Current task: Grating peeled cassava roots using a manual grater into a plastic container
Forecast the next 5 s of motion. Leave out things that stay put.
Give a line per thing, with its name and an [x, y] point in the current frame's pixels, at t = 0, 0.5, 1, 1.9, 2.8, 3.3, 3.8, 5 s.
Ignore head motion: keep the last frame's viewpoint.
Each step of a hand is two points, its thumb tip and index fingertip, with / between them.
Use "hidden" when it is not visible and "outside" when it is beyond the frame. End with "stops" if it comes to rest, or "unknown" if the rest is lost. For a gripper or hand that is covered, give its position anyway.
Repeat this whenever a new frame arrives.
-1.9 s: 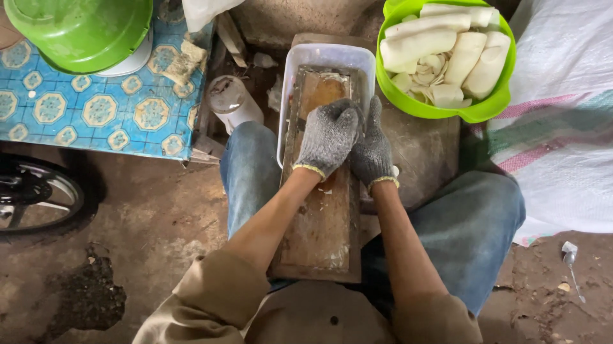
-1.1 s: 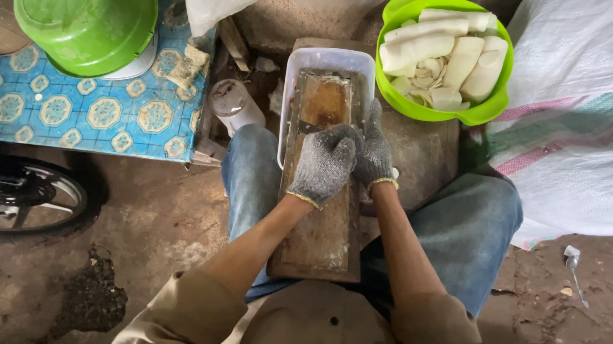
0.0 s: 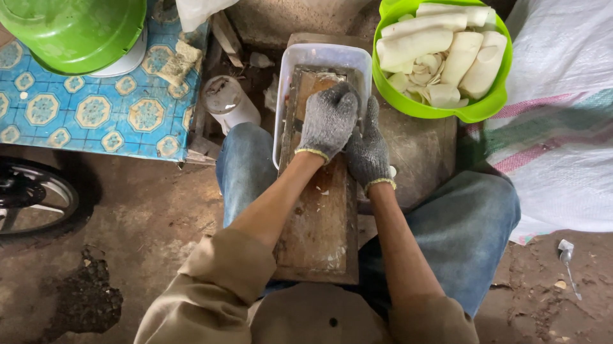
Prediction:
peeled cassava piece: [340, 99] [341, 85] [342, 72] [342, 59] [343, 56] [341, 67] [338, 86] [331, 143]
left hand: [353, 98]/[355, 110] [354, 76]/[355, 85] [351, 72]/[355, 75] [351, 56]/[357, 64] [353, 52]/[355, 58] [350, 62]/[354, 71] [350, 77]/[352, 83] [345, 140]/[353, 152]

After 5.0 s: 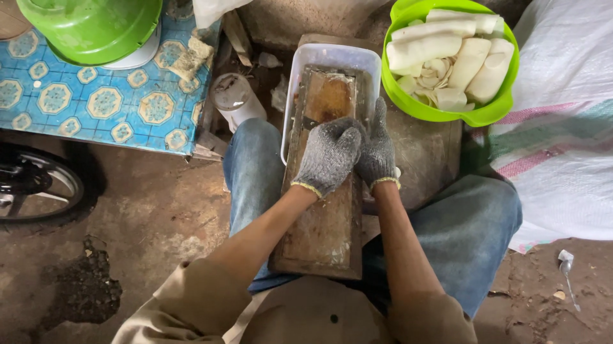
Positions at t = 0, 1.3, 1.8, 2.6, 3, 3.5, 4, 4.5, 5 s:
peeled cassava piece: [344, 134] [345, 111] [347, 107] [348, 99] [349, 74] [352, 52] [353, 47] [355, 45] [352, 50]
left hand: [358, 131]/[364, 144] [358, 108]/[361, 116] [359, 105]/[362, 111] [363, 97]/[363, 104] [357, 69]/[360, 74] [358, 49]/[361, 55] [361, 42]/[364, 50] stops
right hand: [352, 126]/[381, 99] [355, 133]/[384, 104] [358, 124]/[378, 105] [360, 122]/[380, 102] stops

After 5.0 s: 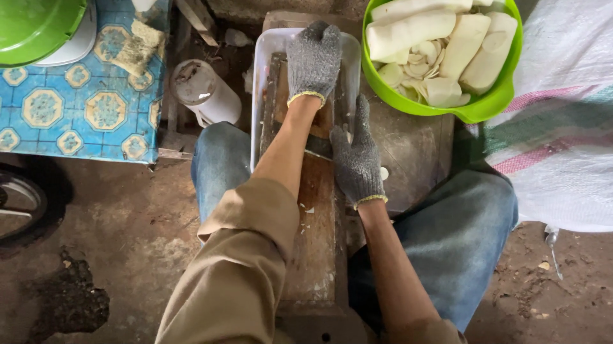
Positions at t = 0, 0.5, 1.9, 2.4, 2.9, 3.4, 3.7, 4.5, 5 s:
peeled cassava piece: [321, 39] [319, 51] [321, 57] [321, 72] [326, 95] [326, 123] [325, 148] [327, 137] [330, 105]
left hand: [331, 32]/[335, 38] [329, 46]/[333, 52] [332, 55]/[337, 61] [333, 68]/[341, 72] [341, 84]/[344, 90] [345, 118]/[348, 125] [344, 147]/[348, 154] [346, 135]/[350, 143] [341, 104]/[350, 112]

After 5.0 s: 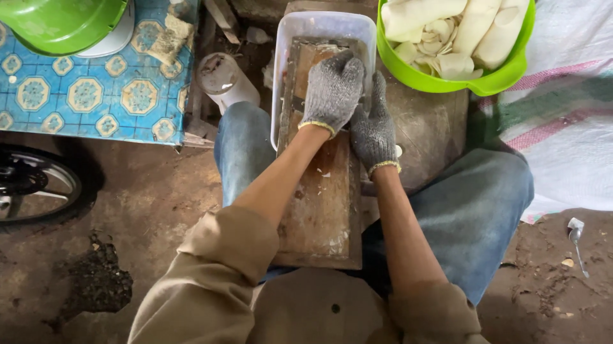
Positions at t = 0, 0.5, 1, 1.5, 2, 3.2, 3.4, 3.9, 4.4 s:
peeled cassava piece: [344, 69] [345, 56] [345, 48] [343, 43] [343, 36] [346, 55] [346, 53] [348, 54] [347, 66]
left hand: [354, 67]/[362, 77] [354, 52]/[363, 60] [353, 47]/[361, 55] [353, 41]/[358, 54] [353, 34]/[358, 45] [356, 51]/[363, 57] [357, 51]/[367, 60] [358, 52]/[364, 63] [360, 65]/[366, 68]

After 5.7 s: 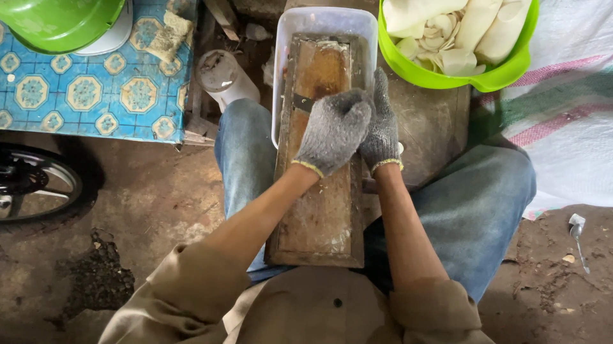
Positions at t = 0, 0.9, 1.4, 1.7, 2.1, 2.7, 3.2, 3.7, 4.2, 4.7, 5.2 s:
peeled cassava piece: [350, 109] [349, 103] [346, 87] [346, 86] [348, 80] [346, 55] [343, 34] [343, 26] [341, 22] [336, 41] [329, 64]
left hand: [366, 107]/[373, 118] [367, 99]/[371, 111] [361, 78]/[362, 95] [363, 80]/[365, 92] [359, 80]/[367, 82] [354, 50]/[364, 53] [350, 31]/[361, 40] [351, 23]/[354, 32] [348, 16]/[355, 24] [347, 36]/[358, 46] [338, 64]/[346, 65]
right hand: [358, 107]/[377, 74] [356, 112]/[377, 72] [353, 93]/[362, 81] [355, 94]/[363, 85] [357, 99]/[378, 77] [357, 99]/[377, 76] [361, 103]/[378, 76] [363, 102]/[376, 73] [354, 106]/[380, 74] [352, 108]/[359, 86] [347, 105]/[375, 75]

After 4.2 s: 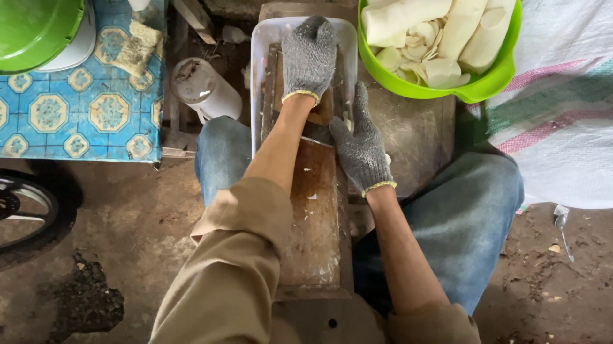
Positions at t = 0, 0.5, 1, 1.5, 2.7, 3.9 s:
peeled cassava piece: [316, 35] [312, 59] [304, 86] [307, 122] [315, 105] [320, 49]
left hand: [323, 29]/[331, 36] [322, 54]/[335, 62] [314, 86]/[323, 85] [319, 116]/[331, 118] [334, 101]/[335, 110] [333, 44]/[333, 53]
right hand: [335, 126]/[361, 89] [333, 128]/[340, 102] [327, 126]/[355, 91] [326, 123]/[350, 88] [332, 122]/[352, 86] [338, 122]/[358, 85]

